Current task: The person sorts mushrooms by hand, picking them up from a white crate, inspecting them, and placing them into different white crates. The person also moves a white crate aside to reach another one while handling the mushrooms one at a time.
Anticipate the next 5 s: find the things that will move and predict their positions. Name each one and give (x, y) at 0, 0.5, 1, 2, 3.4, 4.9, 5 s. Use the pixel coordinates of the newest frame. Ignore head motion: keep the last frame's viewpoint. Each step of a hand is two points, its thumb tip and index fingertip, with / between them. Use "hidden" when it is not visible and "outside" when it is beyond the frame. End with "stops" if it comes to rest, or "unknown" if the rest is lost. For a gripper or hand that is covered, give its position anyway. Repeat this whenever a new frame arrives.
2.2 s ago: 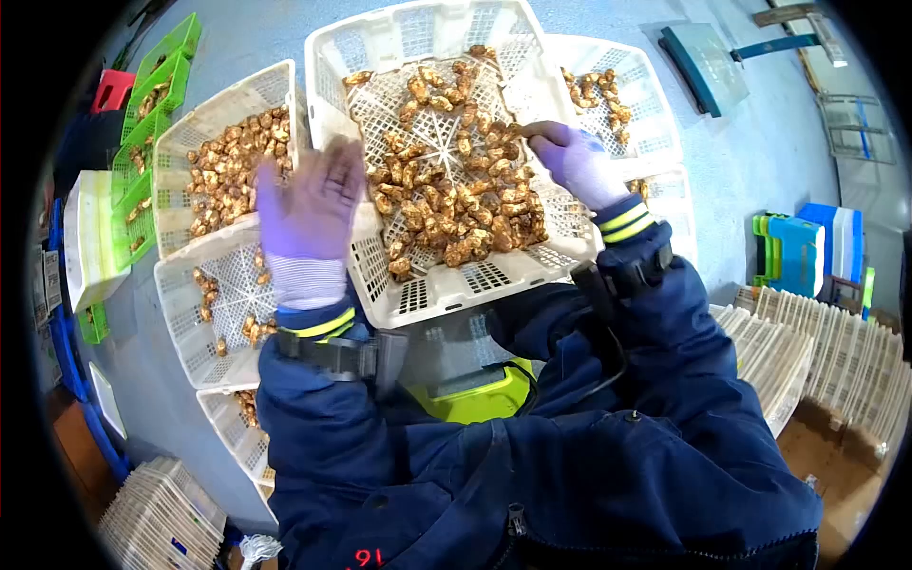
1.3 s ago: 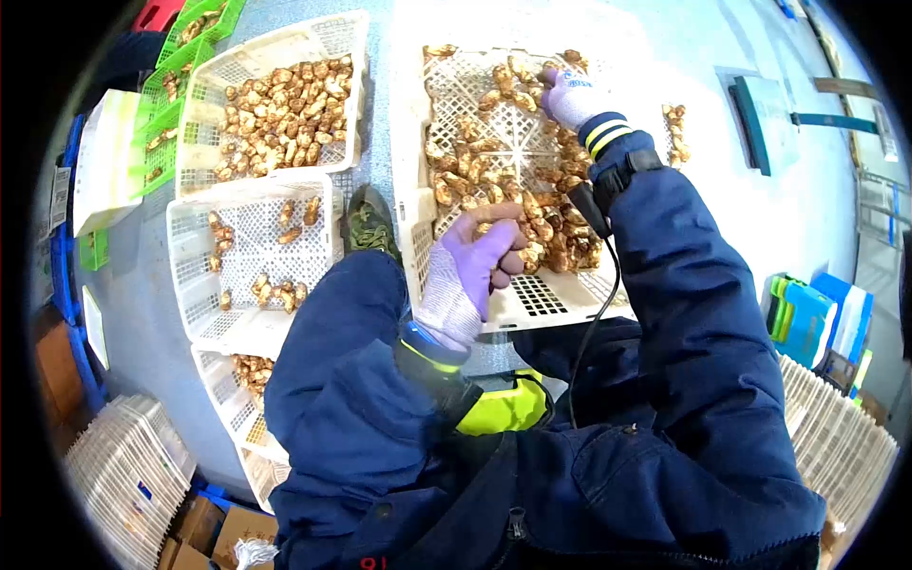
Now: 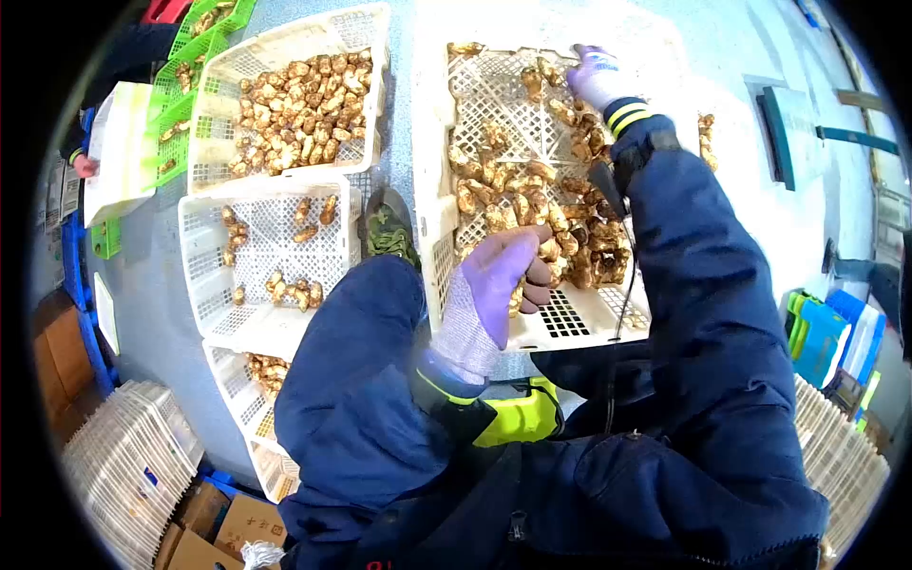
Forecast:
pale-stemmed mushroom: (516, 295) (511, 288) (520, 282) (633, 286) (604, 284) hidden hidden
thick brown mushroom: hidden hidden hidden (733, 290) (657, 279) hidden hidden
left hand: (528, 238)/(544, 237) (520, 231)/(538, 237) (520, 236)/(532, 223) (624, 320)/(639, 236) (628, 291)/(626, 258) (597, 270)/(595, 239) (592, 270)/(599, 251)
right hand: (570, 67)/(574, 48) (582, 75)/(594, 62) (584, 79)/(602, 71) (745, 321)/(711, 257) (675, 295)/(663, 259) (754, 273)/(748, 255) (755, 275)/(749, 254)

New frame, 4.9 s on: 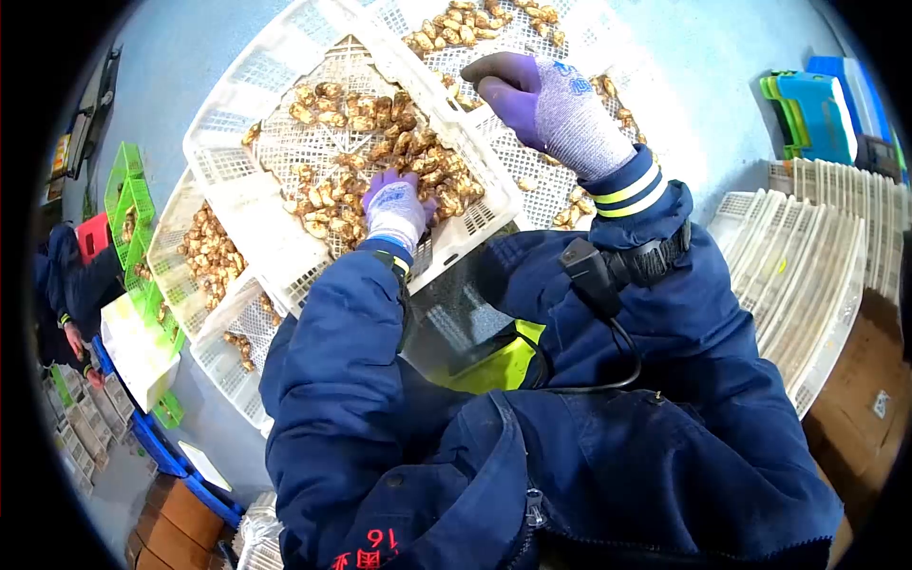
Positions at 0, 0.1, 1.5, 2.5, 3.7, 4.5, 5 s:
white plastic crate: (356, 150) (356, 150) (329, 148) (328, 172) (323, 154) stops
long tan mushroom: hidden hidden hidden hidden (231, 299) (204, 287) (208, 315)
tan mushroom: hidden hidden hidden hidden (260, 283) (249, 224) (244, 241)
brown-capped mushroom: hidden hidden hidden hidden (309, 300) (301, 239) (294, 248)
left hand: (428, 204)/(412, 181) (422, 209)/(421, 188) (268, 283)/(258, 269) (277, 279)/(265, 268) (202, 328)/(213, 275) (197, 312)/(192, 266) (178, 328)/(191, 265)
right hand: (489, 84)/(477, 75) (481, 87)/(468, 75) (450, 163)/(462, 131) (360, 171)/(339, 121) (267, 284)/(247, 264) (256, 220)/(235, 207) (245, 232)/(230, 223)

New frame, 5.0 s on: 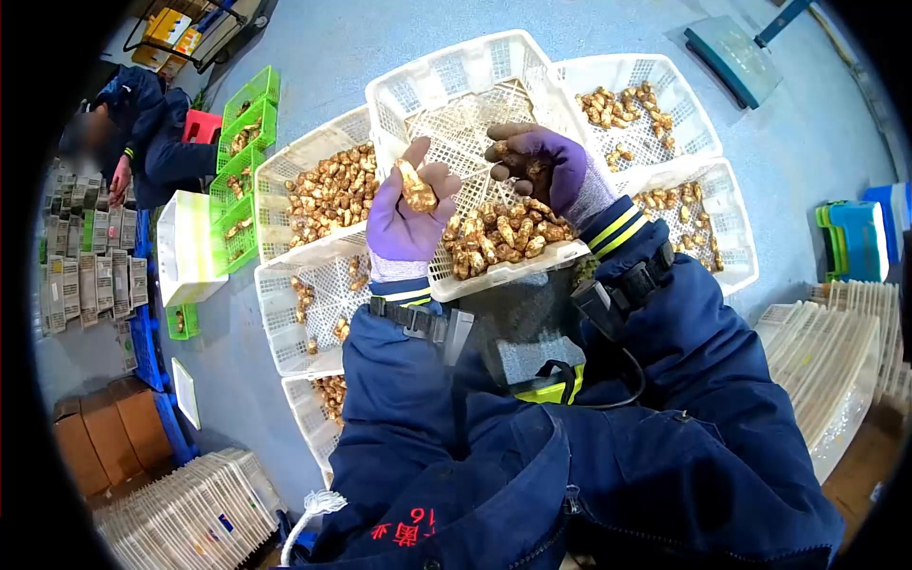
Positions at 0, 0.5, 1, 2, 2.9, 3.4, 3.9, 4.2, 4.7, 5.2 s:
tan mushroom: (503, 148) (514, 148) (482, 152) (501, 136) hidden hidden hidden hidden hidden hidden
brown-capped mushroom: (539, 171) (541, 163) (514, 169) (454, 186) (457, 173) (619, 186) hidden hidden hidden hidden
left hand: (385, 175)/(422, 146) (394, 174)/(423, 169) (472, 169)/(500, 164) (434, 170)/(464, 166) (456, 187)/(448, 150) (608, 195)/(615, 171) (494, 159)/(486, 146) (505, 227)/(513, 218) (564, 196)/(580, 182) (523, 217)/(539, 213)
right hand: (520, 140)/(491, 134) (538, 119)/(499, 127) (494, 145)/(486, 128) (526, 140)/(497, 118) (527, 265)/(517, 252) (560, 330)/(551, 324) (558, 343)/(555, 335) (553, 332)/(554, 325) (557, 326)/(557, 323) (539, 318)/(543, 319)

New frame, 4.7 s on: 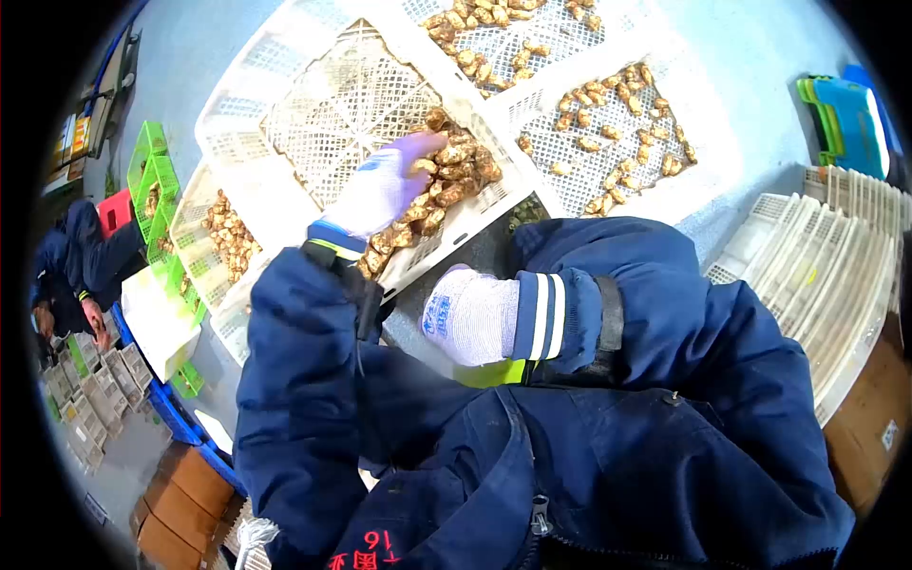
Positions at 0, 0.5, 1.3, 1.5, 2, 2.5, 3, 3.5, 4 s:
stubby brown mushroom: hidden hidden hidden hidden (374, 149) (315, 194) (267, 190) (289, 164) (443, 89)
plump brown mushroom: hidden hidden hidden hidden (355, 179) (302, 228) (263, 236) (249, 244) (250, 236)
plump brown mushroom: hidden hidden hidden hidden (338, 193) (300, 252) (274, 266) (256, 272) (258, 259)
left hand: (424, 171)/(443, 140) (401, 196)/(421, 181) (464, 166)/(478, 144) (472, 173)/(477, 147) (348, 129)/(382, 120) (245, 211)/(299, 171) (242, 245)/(248, 197) (192, 264)/(221, 196) (192, 264)/(227, 199)
right hand: (459, 342)/(461, 335) (443, 329)/(450, 325) (453, 304)/(443, 294) (455, 314)/(445, 304) (435, 280)/(436, 267) (317, 217)/(319, 182) (280, 200)/(273, 209) (294, 177)/(284, 172) (488, 104)/(468, 76)

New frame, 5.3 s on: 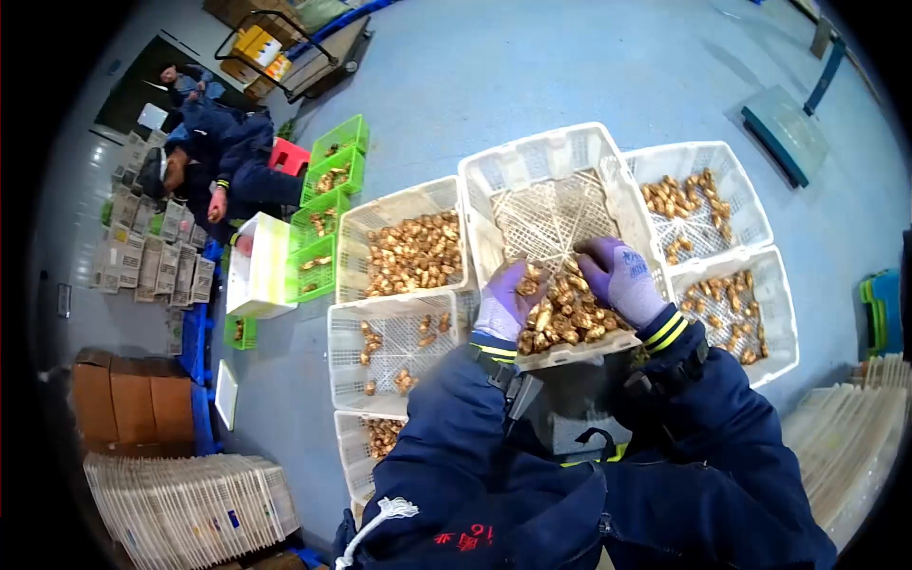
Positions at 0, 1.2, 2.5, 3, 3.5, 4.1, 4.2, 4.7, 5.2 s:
small tan mushroom: hidden hidden hidden (561, 265) (555, 252) (535, 251) hidden hidden hidden
long pale mushroom: hidden hidden (596, 235) (518, 242) (530, 256) (498, 244) (528, 256) (567, 258) (560, 257)
left hand: (517, 262)/(522, 256) (636, 319)/(643, 306) (600, 246)/(598, 245) (515, 251)/(527, 230) (541, 255)/(553, 253) (524, 248)/(523, 250) (552, 260)/(538, 257) (562, 279)/(558, 246) (542, 260)/(551, 264)
right hand: (584, 261)/(583, 250) (664, 289)/(673, 294) (655, 253)/(659, 236) (575, 268)/(559, 259) (568, 271)/(554, 237) (570, 253)/(562, 229) (563, 257)/(556, 236) (583, 257)/(571, 231) (584, 257)/(567, 240)

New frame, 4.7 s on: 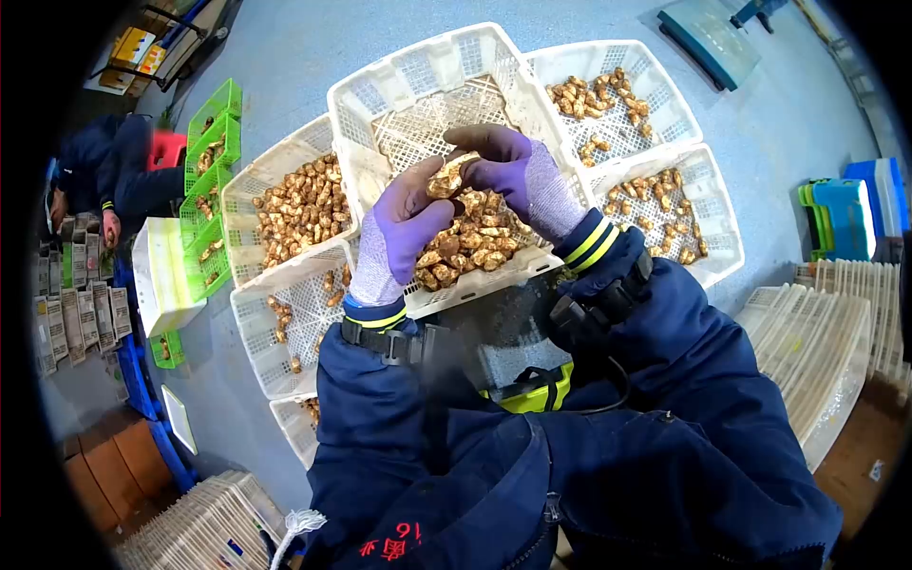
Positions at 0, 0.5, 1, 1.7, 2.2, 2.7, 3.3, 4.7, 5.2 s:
long pale mushroom: (452, 174) (441, 175) (433, 168) (416, 178) (420, 183) (259, 448) hidden hidden hidden
left hand: (448, 202)/(439, 162) (418, 184)/(434, 186) (375, 173)/(410, 160) (417, 183)/(425, 162) (410, 182)/(422, 160) (256, 447)/(254, 433) (232, 482)/(232, 467) (312, 207)/(336, 184) (304, 202)/(331, 181)
right hand: (472, 169)/(452, 140) (472, 169)/(448, 151) (468, 169)/(451, 169) (446, 197)/(443, 214) (453, 189)/(433, 213) (477, 171)/(479, 193) (470, 179)/(477, 183) (526, 237)/(531, 236) (454, 177)/(464, 155)

